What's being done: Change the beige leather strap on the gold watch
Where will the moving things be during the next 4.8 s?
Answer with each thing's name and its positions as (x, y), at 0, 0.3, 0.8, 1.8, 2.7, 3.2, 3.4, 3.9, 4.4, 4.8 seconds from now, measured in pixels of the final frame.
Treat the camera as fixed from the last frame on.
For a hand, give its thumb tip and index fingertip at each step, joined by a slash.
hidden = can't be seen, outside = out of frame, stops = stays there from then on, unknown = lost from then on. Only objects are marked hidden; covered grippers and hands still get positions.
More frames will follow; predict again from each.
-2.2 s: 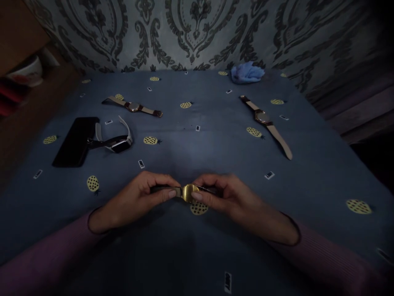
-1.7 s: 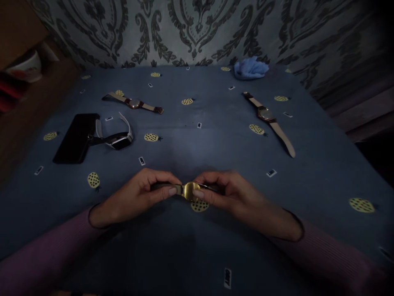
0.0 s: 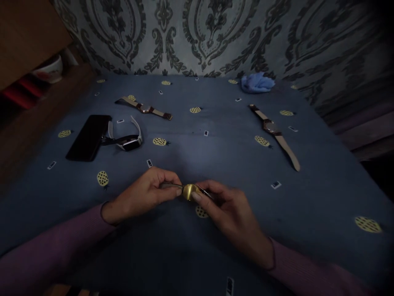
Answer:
thin metal spring bar tool: (208, 194) (206, 193) (204, 192) (204, 193) (201, 194) (199, 193) (200, 191) (216, 174) (208, 170) (196, 173)
right hand: (188, 190)/(186, 197) (188, 190)/(186, 197) (184, 189)/(186, 195) (184, 188)/(192, 189) (183, 189)/(191, 195) (183, 189)/(189, 194) (183, 188)/(187, 190) (211, 175)/(200, 159) (189, 188)/(190, 189) (186, 185)/(196, 208)

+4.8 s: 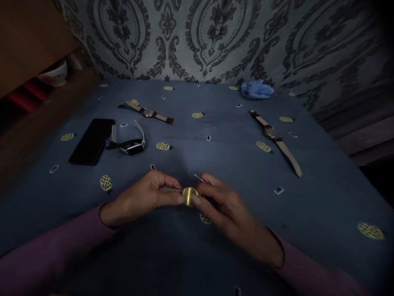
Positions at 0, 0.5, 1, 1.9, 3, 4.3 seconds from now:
left hand: (190, 199)/(186, 204) (184, 192)/(181, 197) (187, 189)/(179, 195) (186, 187)/(181, 193) (190, 190)/(187, 197) (191, 195)/(182, 202)
right hand: (192, 191)/(201, 215) (193, 191)/(204, 215) (195, 192)/(206, 215) (196, 189)/(205, 213) (193, 188)/(184, 192) (189, 191)/(182, 199)

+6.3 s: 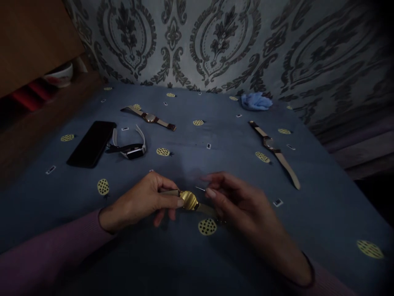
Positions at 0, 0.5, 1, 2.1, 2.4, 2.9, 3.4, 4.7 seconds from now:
thin metal spring bar tool: (204, 190) (196, 189) (196, 189) (198, 188) (198, 188) (192, 193) (190, 193) hidden
right hand: (206, 190)/(200, 184) (189, 185)/(189, 196) (186, 187)/(186, 199) (188, 189)/(186, 198) (186, 189)/(184, 198) (186, 192)/(185, 198) (187, 191)/(185, 202) (182, 204)/(189, 214)

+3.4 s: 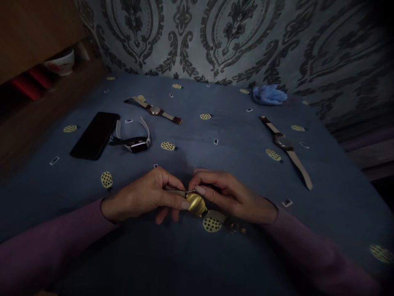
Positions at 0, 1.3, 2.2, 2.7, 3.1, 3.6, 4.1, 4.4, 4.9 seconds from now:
beige leather strap piece: (175, 192) (175, 194) (178, 201) (179, 198) (178, 197) (177, 197) (178, 195) stops
left hand: (193, 206)/(189, 211) (196, 202)/(188, 212) (186, 203)/(182, 223) (191, 200)/(179, 203) (189, 201)/(180, 205) (187, 202)/(180, 206) (188, 195)/(182, 194) (188, 195)/(184, 195) (188, 195)/(186, 194)
right hand: (194, 188)/(191, 198) (188, 201)/(194, 211) (185, 205)/(192, 216) (186, 204)/(192, 213) (185, 203)/(190, 211) (189, 201)/(189, 198) (191, 197)/(190, 194) (191, 196)/(191, 194) (191, 193)/(191, 192)

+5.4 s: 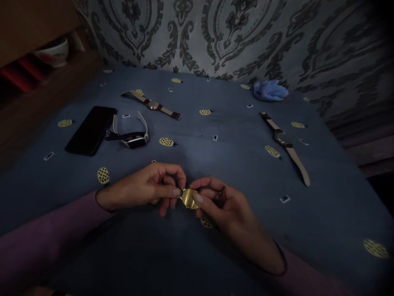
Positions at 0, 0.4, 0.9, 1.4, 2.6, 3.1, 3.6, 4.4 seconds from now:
gold watch: (191, 199) (190, 199) (190, 198) (190, 198) (190, 198) (190, 198) (191, 197) (199, 206)
beige leather strap piece: (177, 191) (176, 190) (176, 189) (176, 189) (175, 190) (175, 190) (175, 189) (181, 198)
left hand: (188, 192)/(183, 193) (187, 191)/(182, 192) (187, 192)/(179, 190) (187, 192)/(179, 190) (184, 196)/(177, 194) (186, 193)/(178, 187) (184, 191)/(176, 184) (190, 203)/(183, 198)
right hand: (188, 190)/(189, 189) (188, 190)/(190, 189) (190, 190)/(191, 192) (189, 189)/(194, 193) (186, 203)/(186, 194) (186, 202)/(186, 187) (186, 201)/(185, 189) (195, 212)/(197, 203)

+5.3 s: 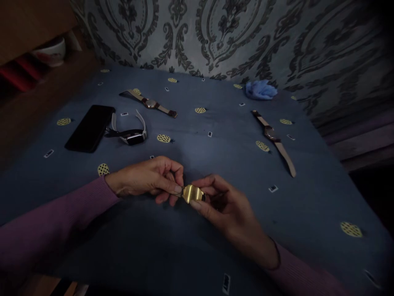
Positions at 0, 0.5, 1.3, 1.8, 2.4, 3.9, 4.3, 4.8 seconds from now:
left hand: (188, 193)/(179, 188) (187, 187)/(179, 184) (187, 189)/(179, 185) (186, 191)/(178, 188) (177, 188)/(174, 196) (174, 204)/(170, 206) (177, 205)/(174, 206) (178, 200)/(173, 203)

